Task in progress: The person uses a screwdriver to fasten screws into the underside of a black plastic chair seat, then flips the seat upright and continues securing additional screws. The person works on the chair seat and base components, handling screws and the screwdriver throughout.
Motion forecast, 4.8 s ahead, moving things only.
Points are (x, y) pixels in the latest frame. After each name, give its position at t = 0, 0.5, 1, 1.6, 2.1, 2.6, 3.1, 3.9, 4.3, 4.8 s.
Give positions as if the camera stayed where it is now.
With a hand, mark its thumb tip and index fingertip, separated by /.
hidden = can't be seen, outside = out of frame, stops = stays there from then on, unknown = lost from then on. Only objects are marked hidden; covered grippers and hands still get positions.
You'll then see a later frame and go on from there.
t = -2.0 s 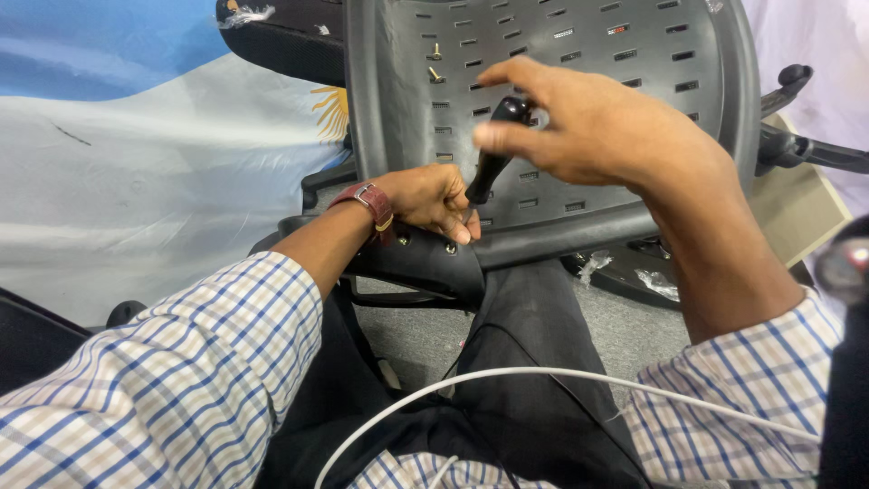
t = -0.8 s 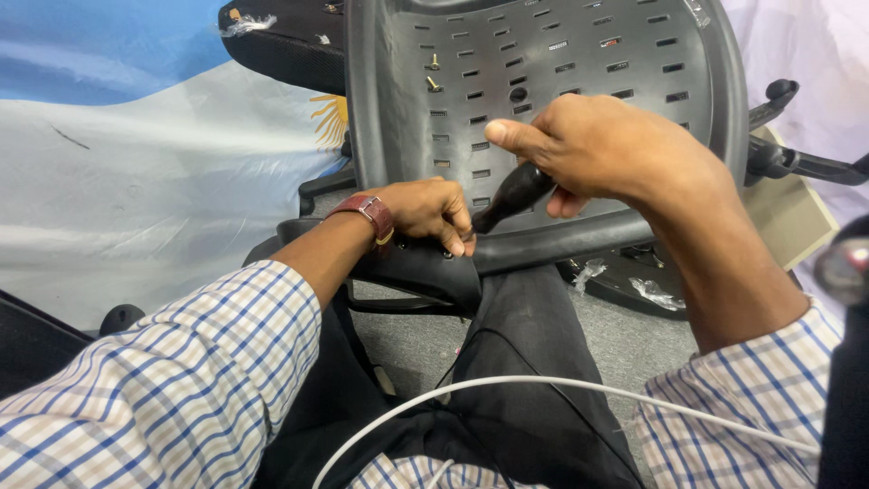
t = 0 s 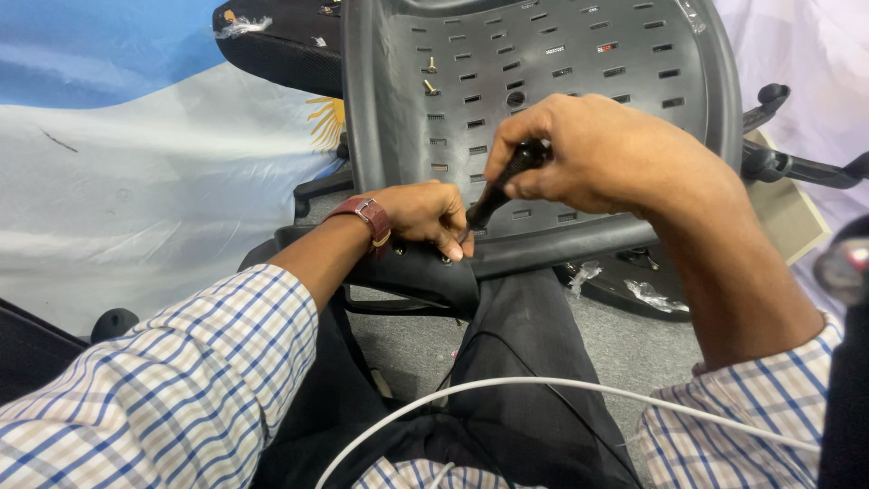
black-handled screwdriver: (500, 187) (509, 199) (511, 196) (505, 196) (516, 204) (512, 198) (504, 193) (513, 207) (506, 196) (501, 196)
left hand: (459, 259)/(455, 254) (457, 258)/(469, 250) (469, 254)/(464, 256) (466, 261)/(467, 255) (466, 261)/(467, 256) (463, 263)/(457, 257) (458, 263)/(456, 257) (457, 267)/(461, 256) (462, 265)/(446, 250) (466, 220)/(462, 210)
right hand: (497, 192)/(489, 177) (508, 172)/(542, 171) (507, 159)/(544, 181) (507, 176)/(518, 176) (513, 155)/(569, 212) (519, 134)/(565, 199) (514, 143)/(552, 189) (517, 172)/(549, 190) (521, 171)/(497, 147) (512, 207)/(506, 176)

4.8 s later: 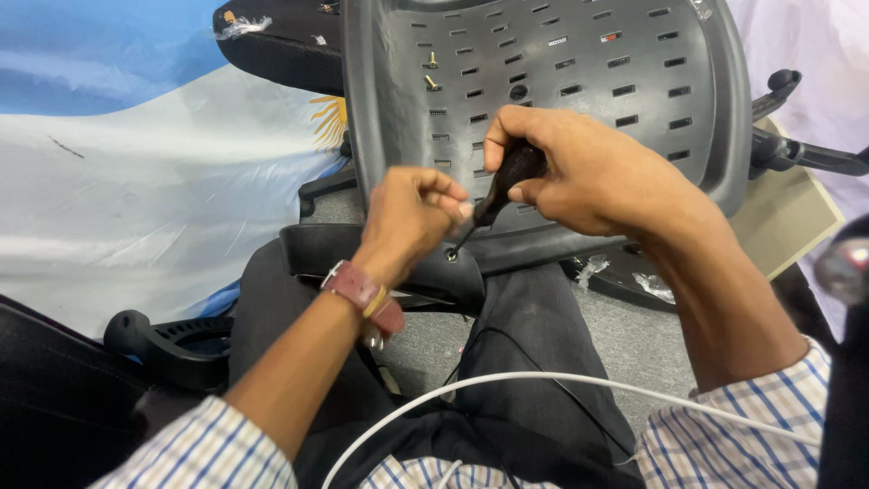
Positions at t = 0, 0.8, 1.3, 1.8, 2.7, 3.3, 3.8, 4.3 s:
black-handled screwdriver: (501, 187) (476, 187) (485, 184) (498, 185) (468, 197) (481, 186) (478, 192) (514, 211)
left hand: (466, 212)/(461, 201) (496, 233)/(499, 185) (489, 249)/(462, 218) (472, 246)/(456, 227) (452, 237)/(453, 220) (455, 245)/(453, 230) (466, 238)/(469, 211) (471, 270)/(460, 245)
right hand: (511, 199)/(506, 167) (481, 184)/(485, 158) (461, 170)/(506, 165) (462, 160)/(506, 138) (434, 200)/(490, 146) (461, 185)/(501, 136) (467, 197)/(500, 154) (477, 198)/(538, 163)

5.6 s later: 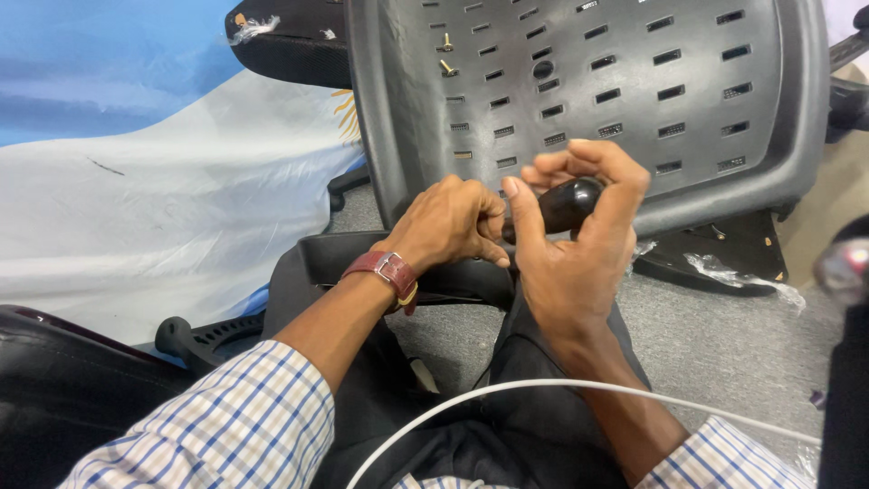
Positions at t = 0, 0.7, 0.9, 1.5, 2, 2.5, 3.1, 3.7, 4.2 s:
black-handled screwdriver: (550, 213) (537, 203) (525, 191) (547, 209) (521, 179) (508, 194) (522, 179) (515, 176) (524, 187)
left hand: (501, 264)/(482, 237) (496, 261)/(464, 229) (496, 263)/(468, 233) (490, 261)/(464, 240) (490, 253)/(489, 230) (491, 257)/(501, 220) (496, 267)/(489, 230) (489, 247)/(483, 224) (490, 247)/(486, 222)
right hand: (509, 186)/(570, 148) (491, 179)/(549, 151) (495, 187)/(535, 152) (513, 178)/(564, 168) (499, 186)/(545, 139) (488, 195)/(526, 143) (507, 187)/(548, 142) (498, 180)/(544, 135) (492, 193)/(556, 149)

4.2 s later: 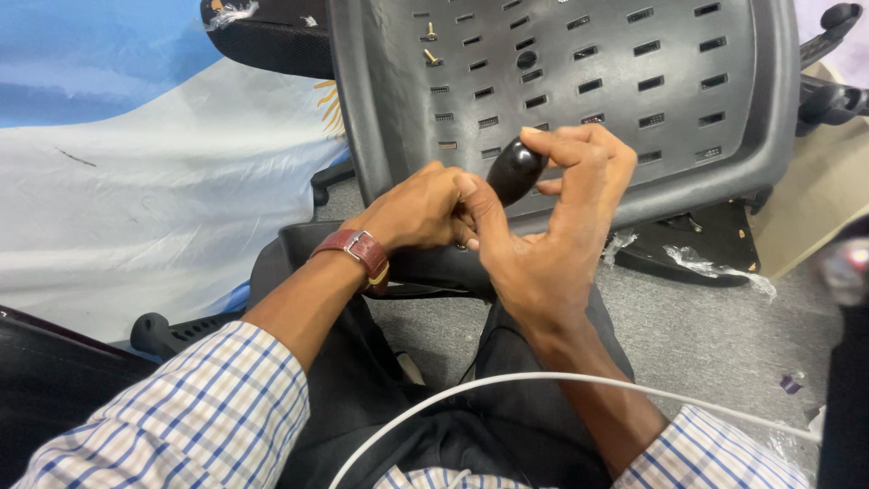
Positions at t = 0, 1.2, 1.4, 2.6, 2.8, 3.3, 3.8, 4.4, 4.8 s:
black-handled screwdriver: (505, 182) (518, 189) (502, 171) (496, 155) (504, 149) (493, 154) (482, 150) stops
left hand: (473, 243)/(469, 218) (480, 248)/(459, 218) (484, 254)/(478, 218) (476, 239)/(495, 221) (476, 227)/(481, 214) (485, 236)/(486, 222) (481, 231)/(490, 211) (477, 229)/(481, 209) (477, 236)/(492, 220)
right hand: (474, 188)/(535, 143) (478, 176)/(541, 131) (484, 185)/(519, 114) (491, 161)/(510, 90) (499, 158)/(536, 72) (489, 155)/(514, 79) (456, 150)/(486, 62) (465, 151)/(491, 68) (483, 145)/(503, 60)

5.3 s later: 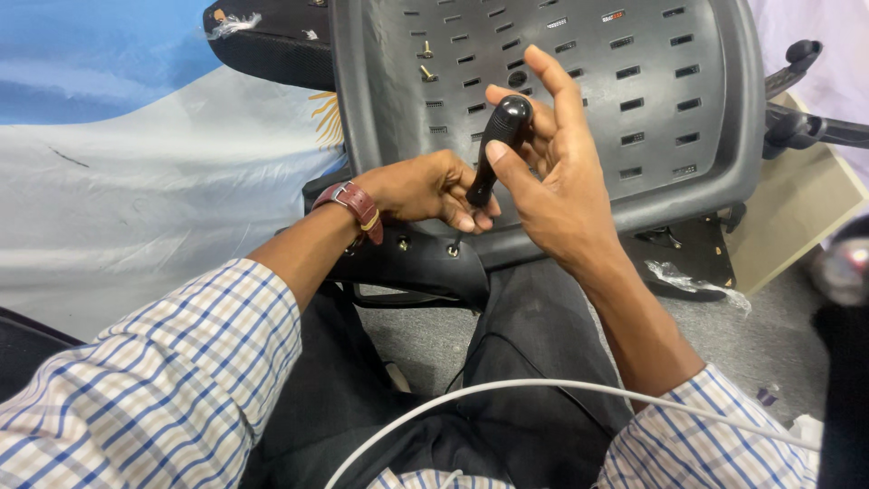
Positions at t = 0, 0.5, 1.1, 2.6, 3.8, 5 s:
black-handled screwdriver: (494, 155) (498, 165) (502, 158) (503, 163) (521, 137) (559, 67)
left hand: (476, 234)/(494, 217) (471, 240)/(490, 223) (469, 228)/(486, 216) (473, 233)/(471, 223) (479, 206)/(490, 191) (457, 145)/(444, 125)
right hand: (492, 150)/(533, 53) (469, 159)/(535, 44) (488, 162)/(511, 87) (474, 158)/(506, 87) (497, 112)/(542, 26) (566, 12)/outside

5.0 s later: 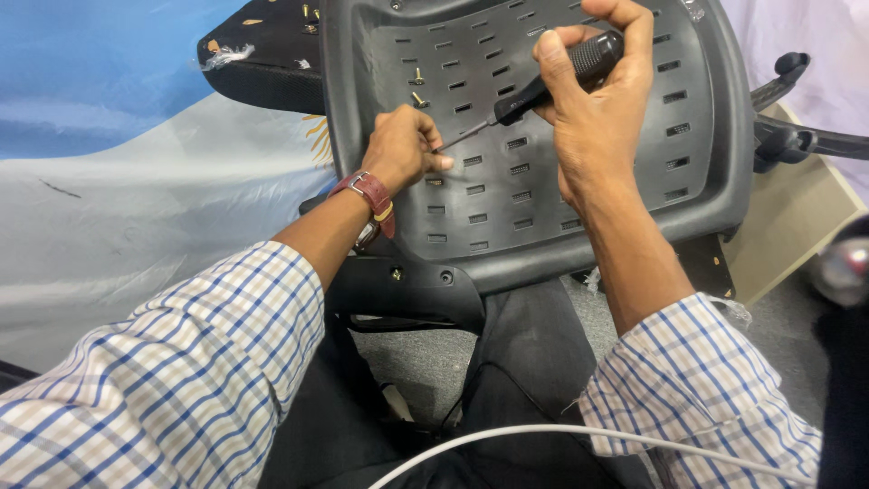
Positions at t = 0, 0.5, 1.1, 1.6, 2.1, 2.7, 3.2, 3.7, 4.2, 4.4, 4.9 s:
black-handled screwdriver: (536, 92) (534, 120) (530, 151) (521, 157) (531, 169) (507, 156) (475, 180) (456, 203) (398, 194) (403, 184) (402, 185)
brass screw: (396, 274) (396, 274) (396, 274) (396, 274) (396, 274) (396, 274) (396, 274) (404, 291) stops
left hand: (445, 166)/(432, 148) (415, 119)/(417, 99) (413, 123)/(416, 106) (421, 157)/(424, 154) (430, 251)/(434, 252) (406, 252)/(410, 238) (389, 307)/(412, 232) (384, 334)/(410, 242) (399, 247)/(424, 226) (407, 239)/(398, 223) (404, 244)/(426, 213)
right hand: (539, 42)/(585, 13) (545, 94)/(602, 78) (534, 130)/(584, 108) (525, 136)/(573, 115) (532, 145)/(581, 114) (509, 117)/(551, 72) (464, 154)/(499, 87) (423, 206)/(441, 120) (402, 232)/(350, 116) (374, 203)/(356, 106) (403, 180)/(378, 98)

